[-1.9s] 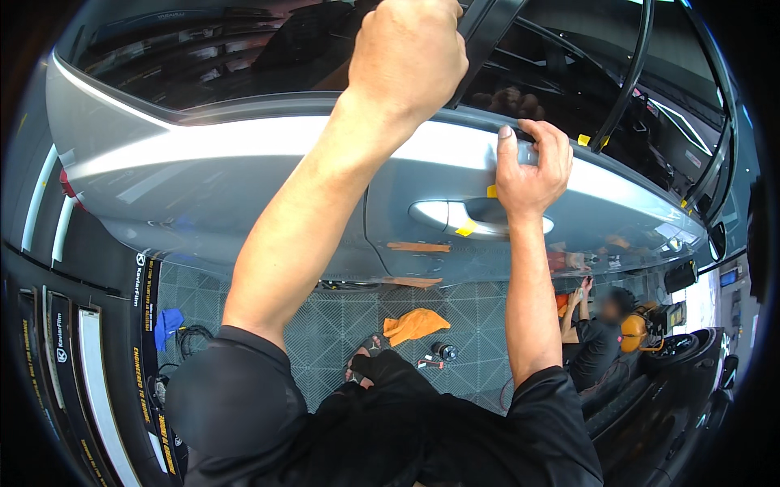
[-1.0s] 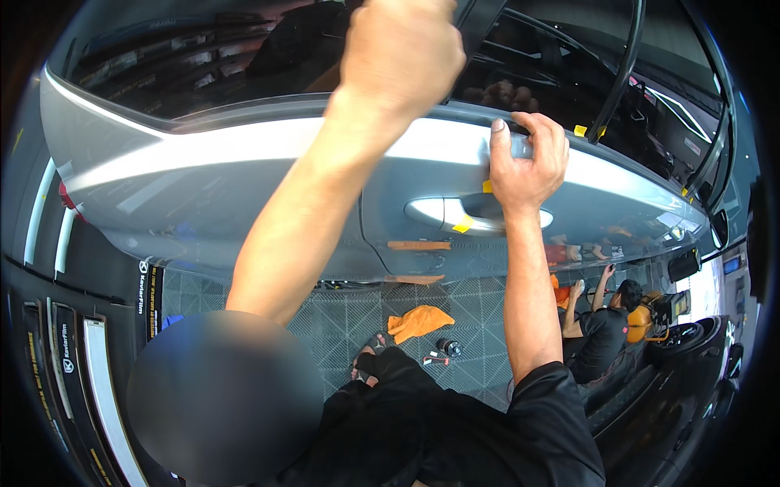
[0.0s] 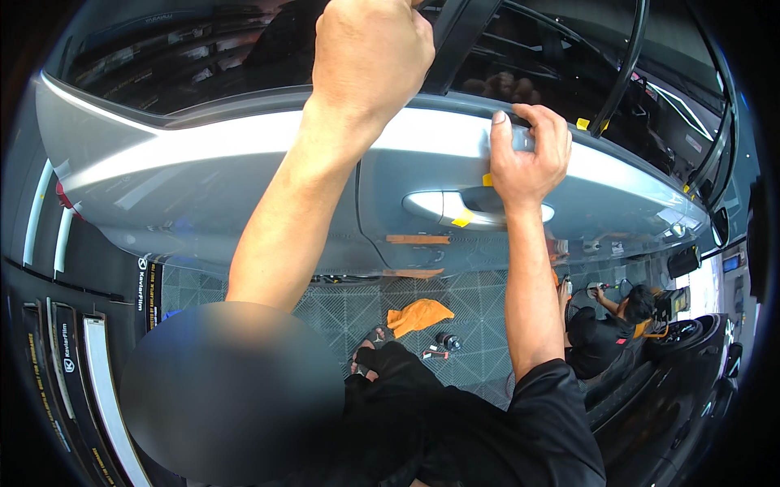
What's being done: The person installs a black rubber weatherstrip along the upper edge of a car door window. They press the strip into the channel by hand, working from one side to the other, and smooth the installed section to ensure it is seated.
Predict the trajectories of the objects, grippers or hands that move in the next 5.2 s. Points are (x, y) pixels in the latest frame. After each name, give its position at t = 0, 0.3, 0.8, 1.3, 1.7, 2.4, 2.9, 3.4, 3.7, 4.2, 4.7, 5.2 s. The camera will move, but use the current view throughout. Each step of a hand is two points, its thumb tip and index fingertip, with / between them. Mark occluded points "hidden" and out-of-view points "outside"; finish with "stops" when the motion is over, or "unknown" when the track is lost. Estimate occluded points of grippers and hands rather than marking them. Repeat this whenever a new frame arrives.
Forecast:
left hand: (420, 10)/(426, 4) (422, 16)/(429, 8) (423, 12)/(428, 7) (408, 33)/(414, 23) (410, 42)/(414, 27) (401, 52)/(407, 36) (398, 61)/(407, 46) (402, 61)/(410, 46) (404, 58)/(409, 42) (406, 55)/(408, 41) stops

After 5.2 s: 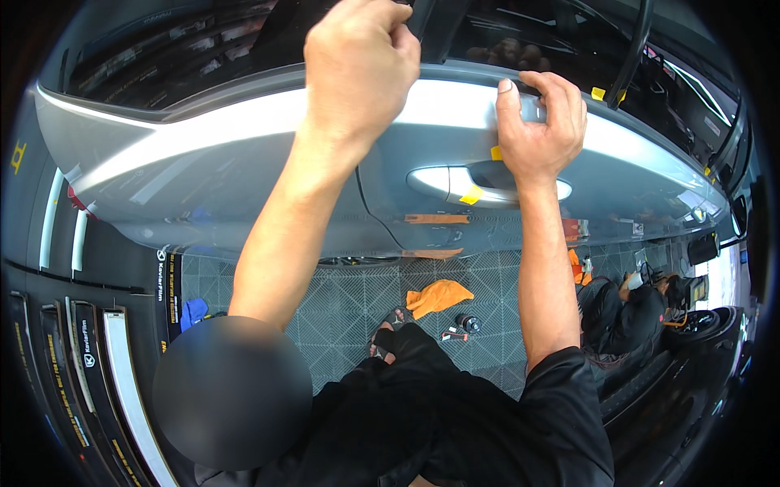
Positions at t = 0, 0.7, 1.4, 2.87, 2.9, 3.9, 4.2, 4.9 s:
left hand: (391, 22)/(391, 10) (391, 10)/outside (399, 3)/outside outside outside outside outside outside

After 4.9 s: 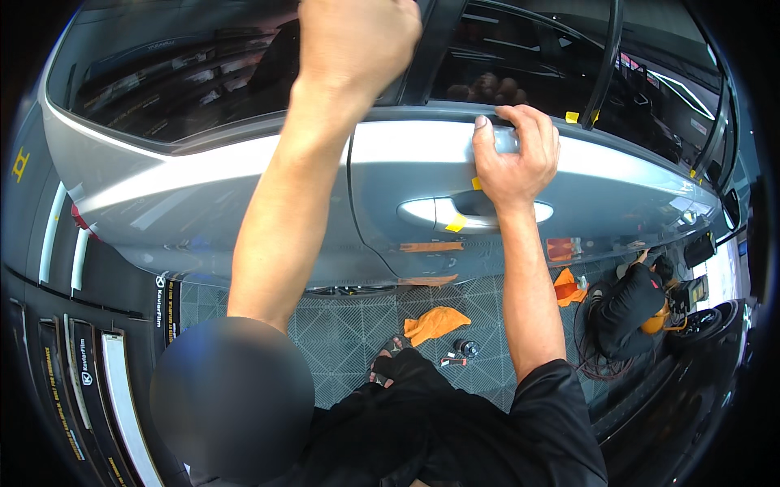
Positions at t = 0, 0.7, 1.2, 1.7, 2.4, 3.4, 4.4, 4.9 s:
left hand: outside outside (401, 10)/outside (401, 12)/(402, 1) (397, 5)/outside outside outside outside

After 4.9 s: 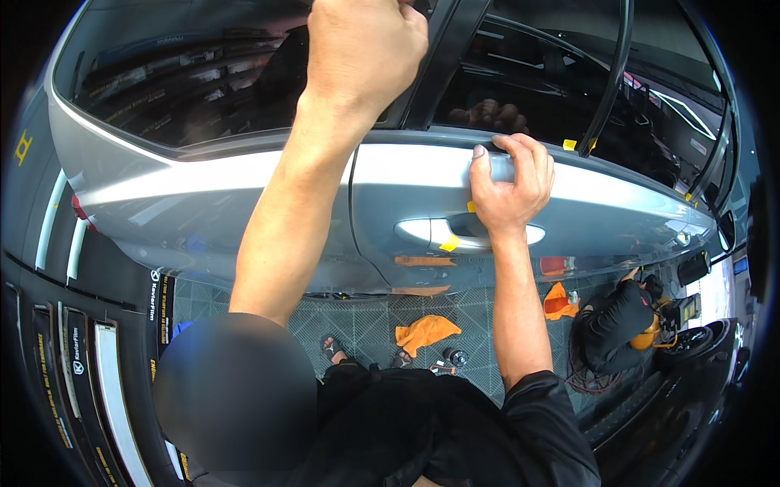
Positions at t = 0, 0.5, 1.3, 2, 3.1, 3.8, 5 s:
left hand: (416, 10)/outside (413, 15)/(416, 4) (412, 18)/(411, 8) (419, 22)/(422, 10) (414, 18)/(416, 10) (410, 34)/(411, 20) outside

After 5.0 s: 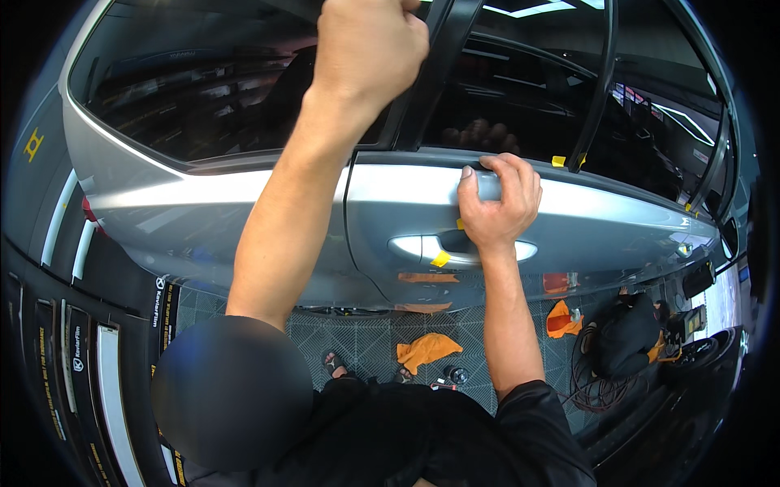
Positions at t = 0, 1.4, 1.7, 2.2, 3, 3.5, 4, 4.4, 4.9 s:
left hand: (407, 14)/(406, 6) (409, 14)/(408, 6) (402, 13)/(402, 4) (404, 21)/(405, 9) (408, 17)/(409, 6) (411, 12)/(410, 2) (415, 2)/outside outside outside

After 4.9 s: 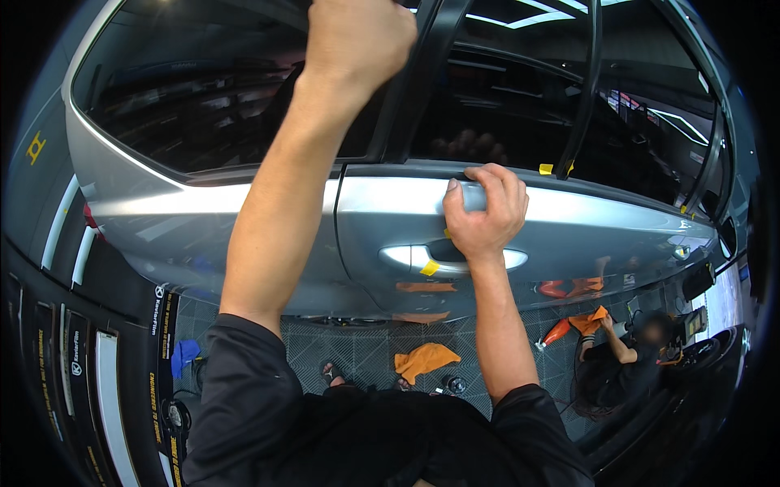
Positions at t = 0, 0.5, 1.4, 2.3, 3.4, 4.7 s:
small grey-white pad: hidden hidden (382, 191) (381, 248) (400, 14) hidden
left hand: (396, 4)/outside (404, 5)/outside (382, 213)/(358, 132) (356, 242)/(379, 247) (385, 20)/(380, 11) (401, 28)/(399, 20)
right hand: (455, 185)/(468, 173) (455, 185)/(469, 173) (383, 214)/(385, 182) (382, 275)/(370, 277) (486, 183)/(495, 167) (481, 196)/(492, 180)

